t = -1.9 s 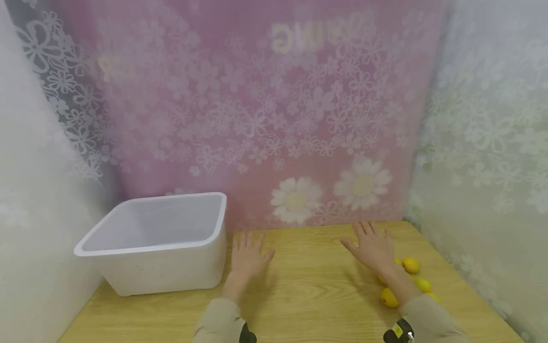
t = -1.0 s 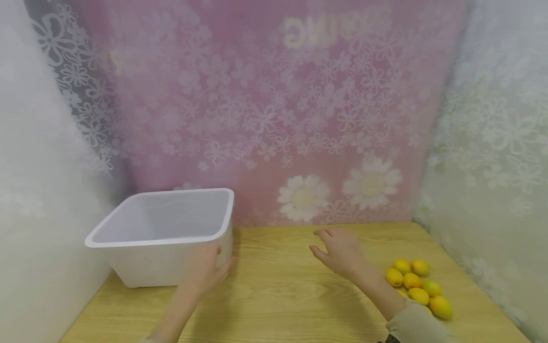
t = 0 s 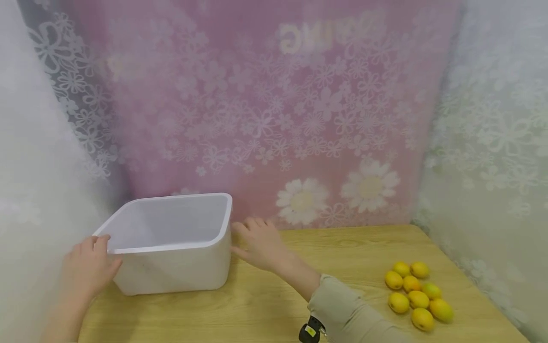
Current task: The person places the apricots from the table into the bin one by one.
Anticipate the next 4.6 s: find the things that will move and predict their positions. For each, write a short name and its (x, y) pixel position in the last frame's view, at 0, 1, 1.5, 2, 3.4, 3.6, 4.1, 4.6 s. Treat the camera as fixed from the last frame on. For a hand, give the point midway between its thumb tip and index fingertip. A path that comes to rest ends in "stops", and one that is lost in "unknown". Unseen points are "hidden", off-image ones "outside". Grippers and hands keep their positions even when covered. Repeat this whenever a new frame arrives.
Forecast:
white plastic bin: (164, 243) (165, 243) (169, 244) (176, 245) (209, 245) (215, 245) (229, 246) (248, 247)
left hand: (122, 245) (103, 252) (107, 252) (115, 253) (151, 255) (157, 255) (173, 256) (190, 256)
right hand: (240, 237) (223, 244) (224, 244) (232, 243) (267, 244) (274, 245) (290, 250) (311, 251)

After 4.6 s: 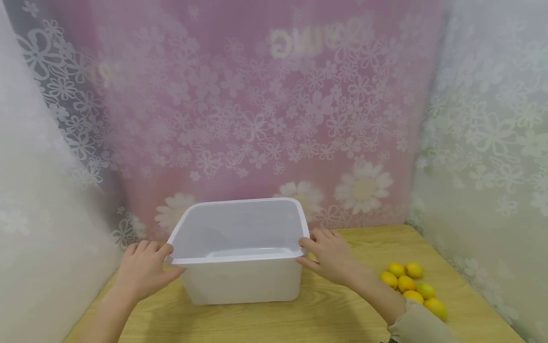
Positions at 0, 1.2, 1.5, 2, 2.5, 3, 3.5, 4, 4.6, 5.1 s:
white plastic bin: (241, 251) (278, 254) (284, 258) (295, 263) (294, 267) (287, 268) stops
left hand: (184, 261) (221, 267) (227, 272) (236, 281) (234, 285) (226, 290) (225, 290) (224, 290) (230, 277) (236, 281)
right hand: (305, 253) (346, 259) (356, 263) (369, 269) (370, 275) (363, 276) (362, 278) (362, 278) (366, 273) (382, 271)

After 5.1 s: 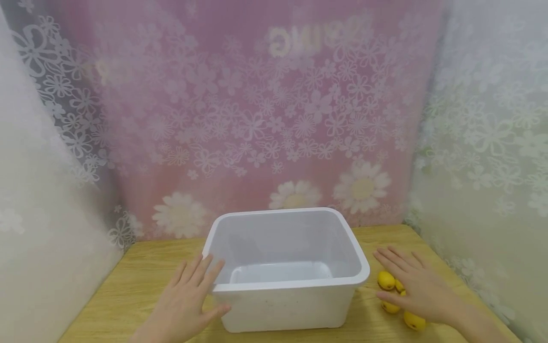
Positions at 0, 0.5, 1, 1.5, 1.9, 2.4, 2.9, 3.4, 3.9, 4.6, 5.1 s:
yellow apricot: (412, 269) (412, 269) (412, 269) (412, 269) (412, 269) (412, 269) (410, 269) (410, 270) (408, 265) (405, 256) (396, 246)
left hand: (233, 280) (233, 286) (231, 289) (230, 292) stops
right hand: (379, 271) (394, 268) (405, 270) (417, 266) (417, 267) (415, 268) (414, 267) (413, 268) (410, 265) (409, 256) (399, 247)

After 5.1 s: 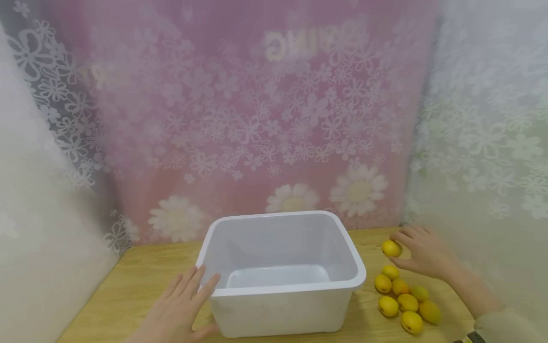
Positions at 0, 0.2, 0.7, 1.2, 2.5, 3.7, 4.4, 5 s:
yellow apricot: (392, 249) (387, 243) (370, 228) (344, 220) (323, 270) stops
yellow apricot: (388, 307) (388, 307) (388, 307) (388, 307) (388, 307) (388, 306) (386, 301) (381, 267)
right hand: (395, 249) (389, 244) (372, 228) (348, 222) (377, 235) (389, 303) (387, 302) (386, 270)

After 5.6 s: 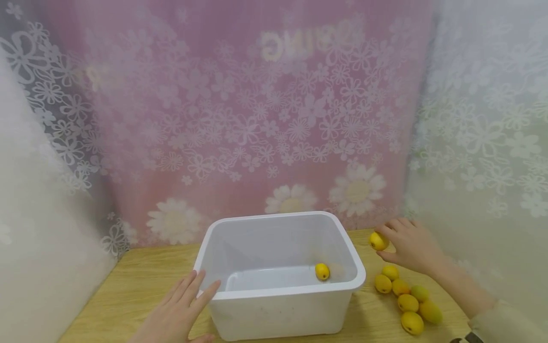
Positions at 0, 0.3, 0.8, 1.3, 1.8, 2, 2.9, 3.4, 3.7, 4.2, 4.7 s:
yellow apricot: (378, 240) (374, 230) (363, 215) (340, 214) (326, 219) (322, 228) hidden hidden hidden hidden hidden
right hand: (381, 242) (377, 231) (366, 216) (344, 216) (330, 220) (329, 219) (364, 234) (381, 260) (384, 271) (387, 285) (388, 289)

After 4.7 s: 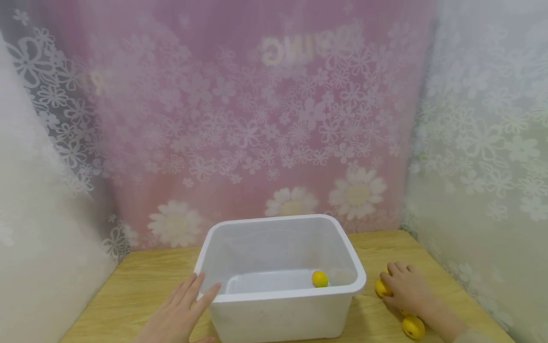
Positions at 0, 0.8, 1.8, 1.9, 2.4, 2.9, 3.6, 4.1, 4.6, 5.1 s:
yellow apricot: (382, 287) (382, 272) (376, 228) (372, 223) (348, 216) (333, 215) (312, 284) hidden hidden hidden
right hand: (388, 290) (387, 275) (379, 230) (376, 225) (352, 218) (337, 217) (336, 216) (361, 223) (381, 236) (385, 254)

